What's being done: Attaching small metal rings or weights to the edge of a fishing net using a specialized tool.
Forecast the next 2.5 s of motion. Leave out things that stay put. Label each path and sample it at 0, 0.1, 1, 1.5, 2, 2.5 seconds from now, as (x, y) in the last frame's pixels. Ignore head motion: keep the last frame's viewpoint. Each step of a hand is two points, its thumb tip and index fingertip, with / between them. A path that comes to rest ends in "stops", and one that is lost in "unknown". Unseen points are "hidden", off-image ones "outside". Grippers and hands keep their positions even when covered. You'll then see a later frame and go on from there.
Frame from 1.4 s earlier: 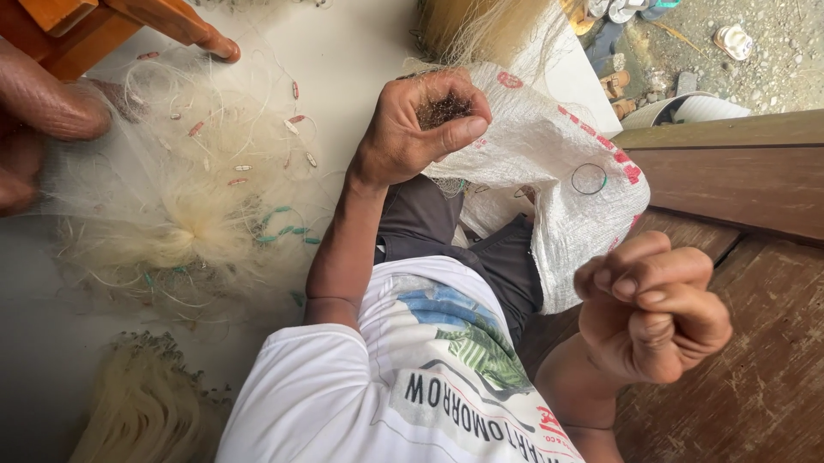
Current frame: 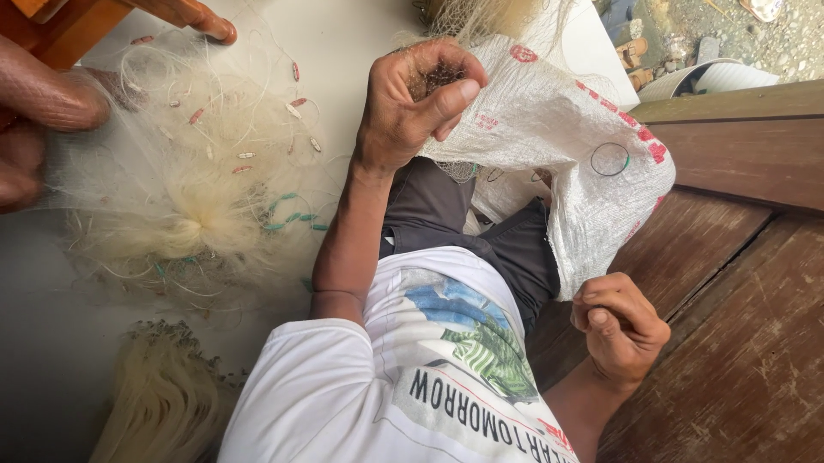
small dark netting tool: hidden hidden (537, 128) (522, 132) (528, 112) (518, 124)
left hand: (471, 93)/(479, 83) (468, 90)/(480, 84) (469, 86)/(481, 80) (477, 98)/(484, 88) (464, 88)/(476, 74) (454, 82)/(467, 80)
right hand: (594, 311)/(590, 297) (597, 309)/(592, 294) (496, 112)/(496, 117) (476, 126)/(481, 126) (499, 112)/(499, 110) (476, 120)/(477, 121)

